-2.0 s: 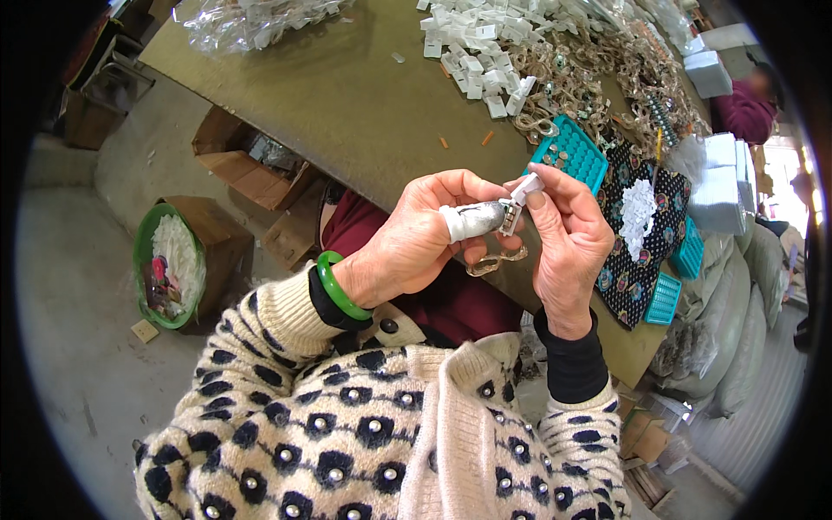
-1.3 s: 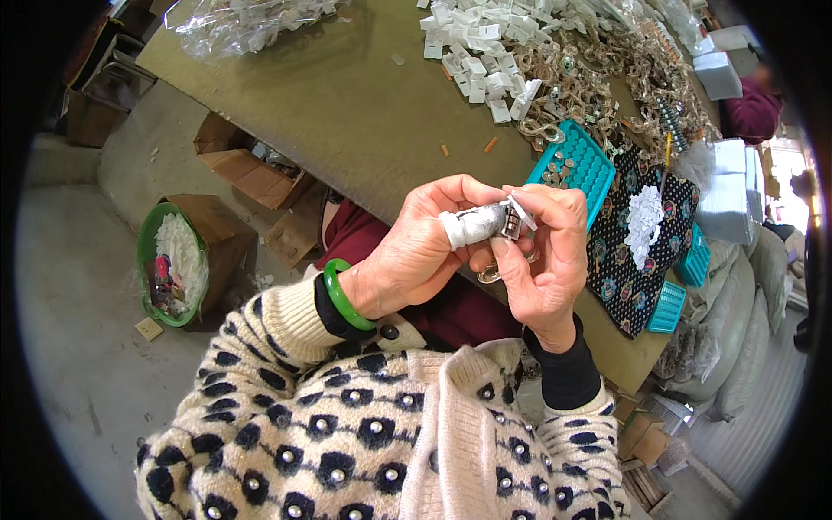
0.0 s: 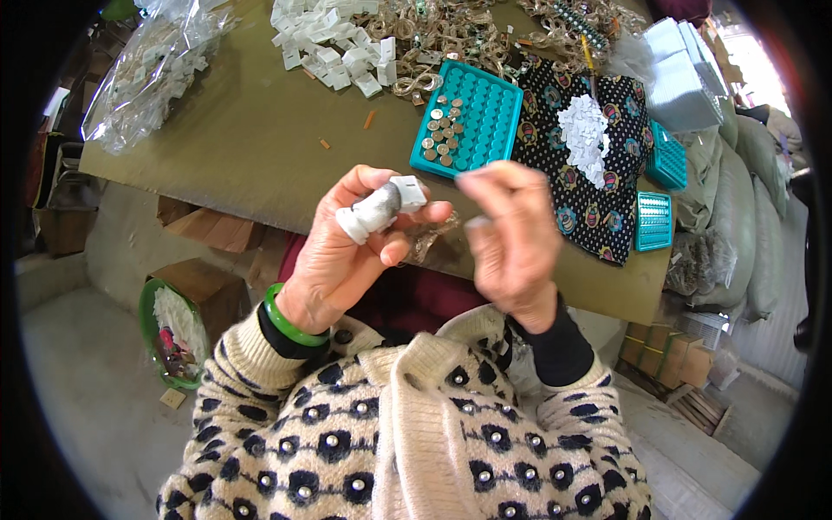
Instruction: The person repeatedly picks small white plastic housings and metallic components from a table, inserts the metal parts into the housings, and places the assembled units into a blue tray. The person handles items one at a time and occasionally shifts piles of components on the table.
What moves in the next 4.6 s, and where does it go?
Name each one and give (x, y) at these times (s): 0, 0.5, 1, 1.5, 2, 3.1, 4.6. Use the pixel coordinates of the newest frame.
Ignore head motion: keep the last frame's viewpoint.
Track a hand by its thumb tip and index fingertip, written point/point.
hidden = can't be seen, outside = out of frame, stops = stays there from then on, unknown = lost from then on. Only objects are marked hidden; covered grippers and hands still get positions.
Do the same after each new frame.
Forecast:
white plastic housing with coiled wire: (408, 194) (412, 198) (411, 208) (412, 210) (423, 211) hidden hidden
small white plastic tab: hidden (574, 158) (570, 159) (442, 204) (437, 204) hidden hidden
left hand: (376, 190)/(387, 178) (373, 195)/(401, 178) (377, 199)/(403, 183) (379, 203)/(407, 184) (391, 197)/(417, 188) (385, 171)/(403, 159) (370, 166)/(385, 159)
right hand: (466, 214)/(474, 181) (569, 167)/(576, 159) (576, 159)/(576, 164) (448, 201)/(454, 195) (442, 209)/(446, 199) (473, 8)/(475, 7) (422, 169)/(413, 158)

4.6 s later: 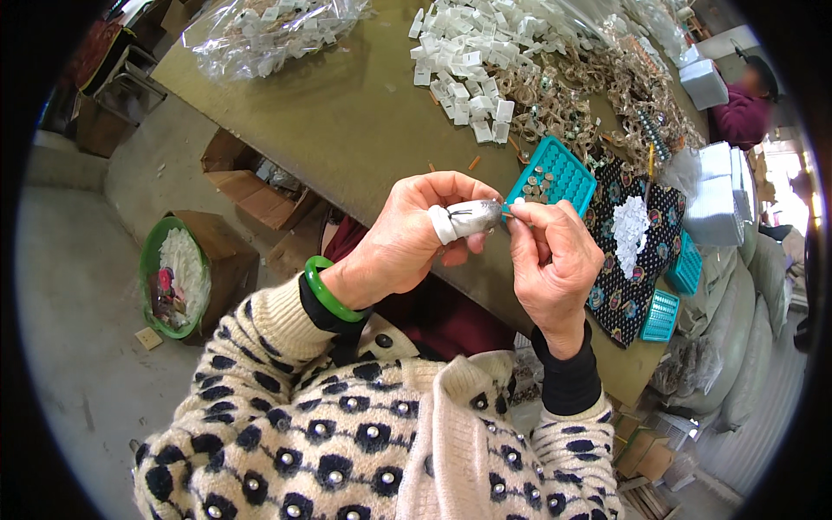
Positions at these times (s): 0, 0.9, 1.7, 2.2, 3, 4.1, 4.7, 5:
white hinged plastic housing: hidden hidden (498, 109) (501, 169) (481, 200) (471, 192) stops
coiled wire with metal contact: (506, 213) (493, 236) (533, 221) (519, 221) (495, 277) (479, 241) (461, 267) (451, 266)
left hand: (486, 207)/(493, 204) (471, 220)/(475, 223) (498, 105)/(492, 98) (484, 191)/(499, 169) (461, 227)/(471, 197) (456, 202)/(469, 195) (457, 204)/(473, 182) (462, 207)/(476, 190)
right hand: (515, 223)/(517, 213) (491, 243)/(501, 222) (537, 228)/(543, 224) (517, 227)/(530, 221) (495, 225)/(502, 225) (487, 227)/(500, 226) (537, 205)/(544, 197) (548, 171)/(555, 173)

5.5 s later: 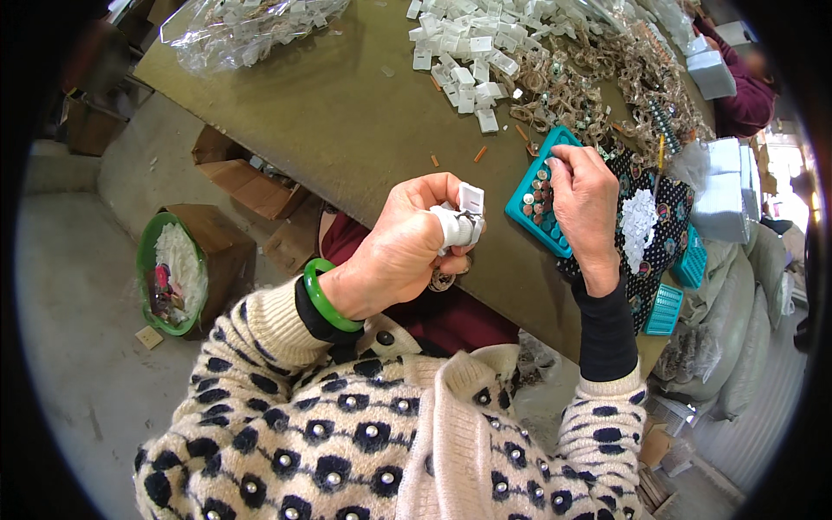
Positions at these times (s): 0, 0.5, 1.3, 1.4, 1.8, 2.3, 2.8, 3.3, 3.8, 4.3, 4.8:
white hinged plastic housing: (472, 208) (474, 200) (505, 193) (501, 191) (506, 200) (503, 200) (508, 202) (529, 200) (520, 203) (512, 213) (502, 220)
coiled wire with metal contact: (441, 279) (438, 269) (460, 265) (459, 260) (457, 273) (455, 278) (468, 279) (501, 278) (488, 286) (477, 289) (461, 297)
silver button battery: hidden hidden (553, 177) (542, 183) (505, 210) hidden hidden hidden hidden hidden hidden
silver button battery: hidden hidden hidden hidden hidden hidden (555, 190) (547, 216) (518, 218) hidden hidden
left hand: (476, 219)/(472, 206) (471, 205)/(469, 199) (489, 221)/(494, 188) (489, 217)/(493, 188) (492, 226)/(495, 198) (490, 227)/(491, 207) (495, 210)/(500, 199) (505, 210)/(521, 193) (494, 219)/(505, 202) (487, 235)/(495, 219) (472, 216)/(488, 209)
right hand: (557, 158)/(560, 154) (562, 169)/(567, 169) (558, 179)/(560, 173) (547, 197)/(550, 187) (521, 233)/(515, 206) (505, 242)/(502, 219) (557, 201)/(561, 185) (552, 220)/(559, 212) (522, 221)/(531, 214) (510, 226)/(519, 183) (524, 208)/(524, 190)

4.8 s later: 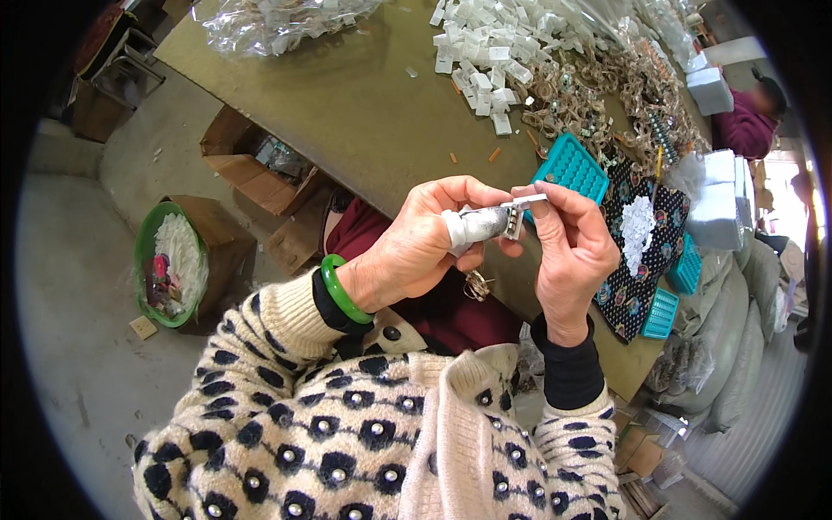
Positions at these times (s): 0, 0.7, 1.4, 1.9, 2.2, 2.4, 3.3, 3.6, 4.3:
white hinged plastic housing: (517, 212) (525, 232) (317, 173) (268, 170) (287, 174) (324, 176) (485, 205) (495, 219) hidden
coiled wire with metal contact: (477, 283) (493, 295) (337, 226) (295, 216) (300, 225) (328, 228) (451, 254) (466, 259) hidden
small white plastic tab: hidden hidden hidden hidden (350, 141) (372, 145) (498, 200) (504, 209) hidden
left hand: (491, 206)/(504, 201) (509, 221)/(510, 221) (291, 181)/(307, 160) (240, 177)/(255, 160) (257, 177)/(273, 155) (293, 177)/(312, 154) (471, 187)/(482, 186) (488, 203)/(493, 203) (498, 208)/(499, 211)
right hand: (537, 202)/(538, 186) (511, 234)/(525, 209) (400, 92)/(425, 74) (338, 172)/(333, 158) (353, 142)/(353, 141) (374, 148)/(372, 140) (504, 207)/(504, 191) (513, 222)/(518, 208) (512, 231)/(518, 226)

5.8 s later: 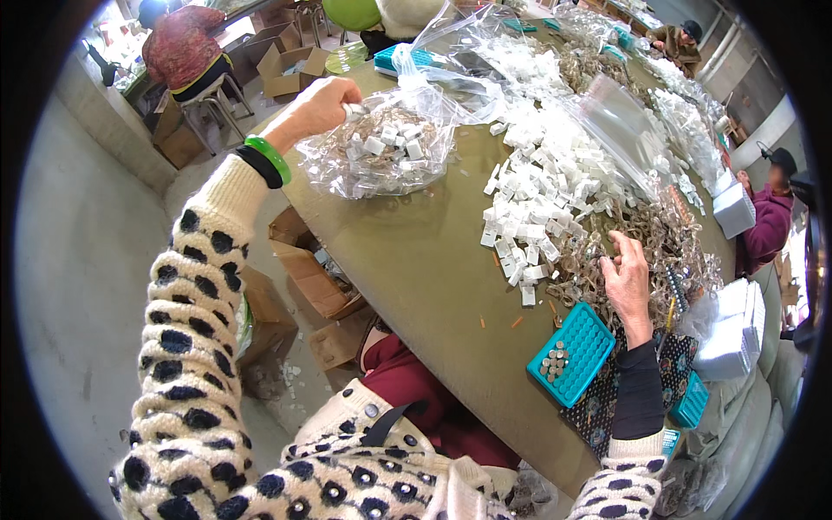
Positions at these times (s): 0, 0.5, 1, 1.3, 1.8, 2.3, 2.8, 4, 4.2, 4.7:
coiled wire with metal contact: hidden (609, 262) (626, 264) (629, 260) (566, 277) (555, 285) (547, 277) (487, 384) (495, 399) (503, 391)
left hand: (349, 106)/(353, 101) (329, 68)/(332, 57) (355, 141)/(362, 129) (437, 243)/(443, 231) (562, 278)/(563, 271) (526, 252)/(528, 252) (503, 254)/(501, 256) (472, 370)/(480, 382) (480, 397)/(484, 404) (497, 357)/(496, 359)
right hand: (607, 259)/(610, 238) (614, 263)/(614, 254) (630, 264)/(624, 249) (629, 260)/(631, 241) (567, 288)/(569, 265) (568, 291)/(563, 273) (571, 280)/(567, 264) (498, 386)/(499, 381) (508, 397)/(513, 395) (505, 399)/(512, 394)

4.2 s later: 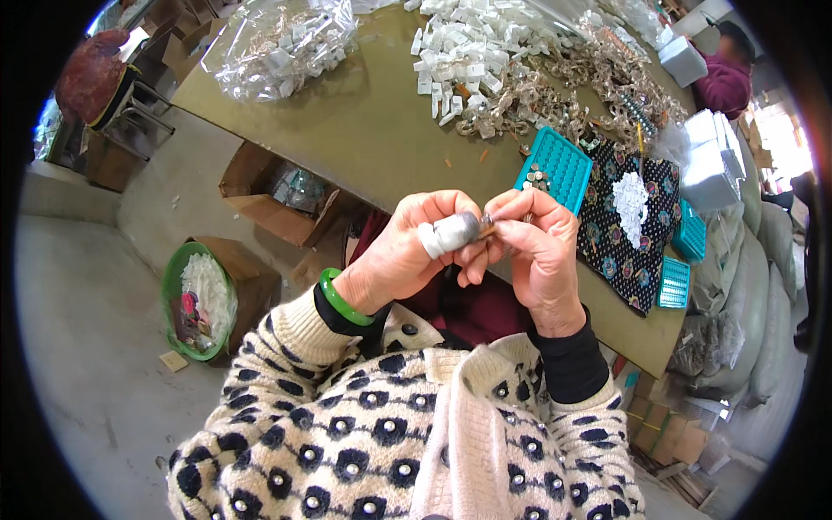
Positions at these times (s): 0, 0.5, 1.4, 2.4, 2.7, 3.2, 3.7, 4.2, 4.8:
white hinged plastic housing: hidden hidden (474, 177) (484, 162) (494, 170) (505, 176) (494, 172) (480, 177) (463, 167)
coiled wire with metal contact: (486, 224) (493, 219) (499, 189) (501, 178) (506, 183) (519, 193) (524, 212) (522, 211) (506, 207)
left hand: (467, 218)/(476, 232) (472, 182)/(472, 191) (455, 173)/(482, 160) (467, 176)/(478, 159) (478, 189)/(488, 168) (488, 198)/(493, 172) (492, 196)/(488, 176) (473, 185)/(482, 182) (457, 175)/(461, 159)
right hand: (500, 223)/(504, 216) (498, 228)/(503, 219) (508, 194)/(510, 187) (509, 186)/(508, 181) (511, 188)/(517, 186) (526, 196)/(527, 192) (512, 211)/(513, 197) (507, 205)/(511, 201) (479, 204)/(487, 205)

